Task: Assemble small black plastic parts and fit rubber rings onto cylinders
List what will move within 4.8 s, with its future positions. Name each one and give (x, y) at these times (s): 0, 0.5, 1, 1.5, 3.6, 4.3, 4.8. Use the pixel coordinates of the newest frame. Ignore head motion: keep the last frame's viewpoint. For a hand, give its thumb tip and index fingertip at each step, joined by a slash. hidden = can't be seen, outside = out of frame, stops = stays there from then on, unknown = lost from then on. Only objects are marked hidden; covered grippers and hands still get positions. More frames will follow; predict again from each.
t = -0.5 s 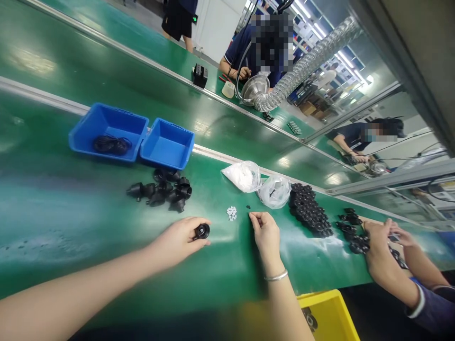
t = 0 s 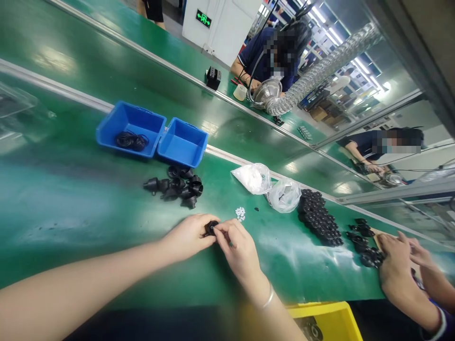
left hand: (216, 237)/(222, 227) (211, 234)/(219, 222) (211, 232)/(219, 220) (210, 232)/(219, 220) (199, 219)/(214, 211) (229, 228)/(227, 219) (226, 215)/(233, 215)
right hand: (219, 231)/(216, 232) (219, 240)/(211, 223) (217, 240)/(212, 221) (217, 241)/(210, 221) (337, 239)/(333, 231) (253, 212)/(252, 218) (251, 211)/(249, 217)

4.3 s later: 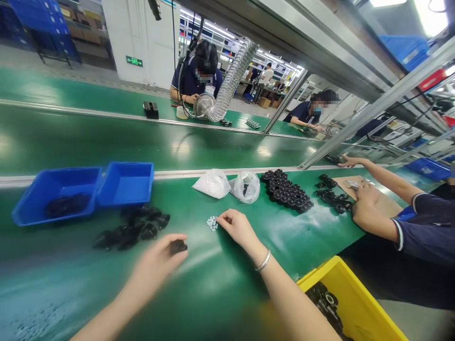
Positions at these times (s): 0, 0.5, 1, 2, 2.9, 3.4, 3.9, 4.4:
small white insert: hidden hidden hidden (196, 229) (179, 252) hidden hidden hidden
left hand: (188, 248)/(188, 238) (178, 237)/(189, 232) (177, 236)/(186, 235) (176, 240)/(185, 241) (179, 262)/(189, 239) (178, 263)/(190, 241) (188, 257)/(190, 243) (189, 256)/(191, 243)
right hand: (219, 217)/(221, 223) (216, 217)/(218, 223) (217, 218)/(219, 223) (199, 228)/(201, 235) (187, 259)/(178, 254) (188, 262)/(177, 255) (227, 219)/(225, 220) (230, 212)/(229, 213)

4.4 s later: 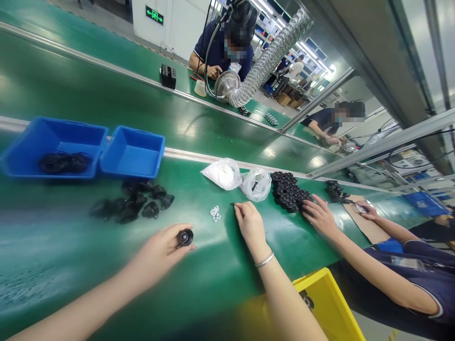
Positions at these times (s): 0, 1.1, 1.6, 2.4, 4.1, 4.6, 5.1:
left hand: (192, 245)/(193, 231) (182, 245)/(190, 228) stops
right hand: (236, 206)/(234, 207) (192, 252)/(181, 233) (194, 254)/(180, 234) (194, 250)/(181, 232) (297, 226)/(306, 217) (231, 216)/(229, 220) (227, 216)/(225, 218)

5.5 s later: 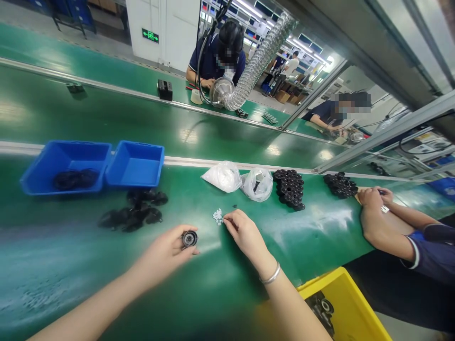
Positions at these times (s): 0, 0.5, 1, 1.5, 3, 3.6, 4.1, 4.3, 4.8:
black plastic cylinder housing: (189, 239) (187, 237) (182, 229) (178, 227) (188, 237) stops
left hand: (196, 247)/(197, 233) (193, 235)/(195, 234) (182, 220)/(192, 232) (179, 218)/(190, 229) (187, 247)/(195, 225) (194, 245)/(198, 229) (193, 246)/(196, 229) stops
right hand: (226, 220)/(224, 222) (225, 220)/(223, 222) (225, 219)/(224, 222) (228, 217)/(226, 221) (194, 243)/(187, 243) (238, 209)/(236, 209) (229, 214)/(229, 217) (201, 233)/(199, 235) (194, 238)/(188, 238)

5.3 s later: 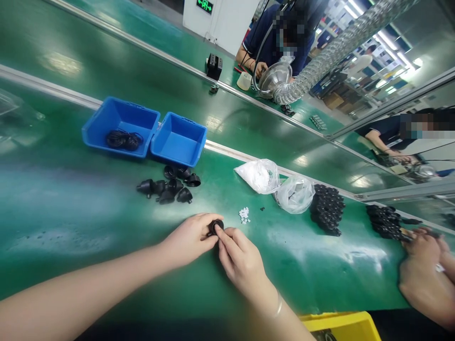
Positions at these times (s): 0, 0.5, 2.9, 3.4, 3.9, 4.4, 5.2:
black plastic cylinder housing: hidden hidden hidden (209, 219) (213, 229) (218, 232) (217, 227)
small white insert: hidden hidden hidden hidden hidden (251, 218) (240, 226)
left hand: (216, 236)/(224, 221) (215, 237)/(225, 221) (207, 222)/(204, 210) (216, 226)/(215, 216) (217, 216)/(226, 230) (224, 224)/(227, 221) (229, 232)/(225, 220)
right hand: (222, 245)/(215, 225) (223, 247)/(218, 226) (342, 250)/(343, 242) (260, 220)/(258, 224) (254, 221)/(253, 226) (256, 220)/(253, 224) (247, 228)/(242, 232)

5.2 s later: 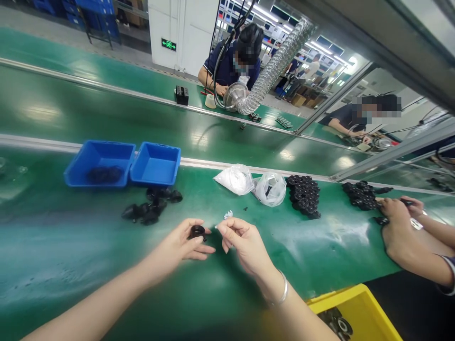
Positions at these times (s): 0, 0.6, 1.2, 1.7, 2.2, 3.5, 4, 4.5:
black plastic cylinder housing: (197, 233) (201, 240) (202, 241) (203, 243) (202, 239) stops
small white insert: (216, 226) (203, 237) hidden hidden hidden hidden hidden hidden
left hand: (206, 234)/(205, 225) (203, 251)/(210, 232) (197, 251)/(209, 232) (208, 251)/(211, 238) (208, 249)/(209, 235) (202, 249)/(208, 238) (201, 247)/(207, 233) (203, 245)/(209, 232)
right hand: (221, 226)/(220, 232) (210, 242)/(205, 242) (206, 250)/(201, 246) (238, 222)/(234, 224) (247, 210)/(246, 212) (204, 238)/(201, 240) (208, 252)/(197, 237) (217, 245)/(211, 226)

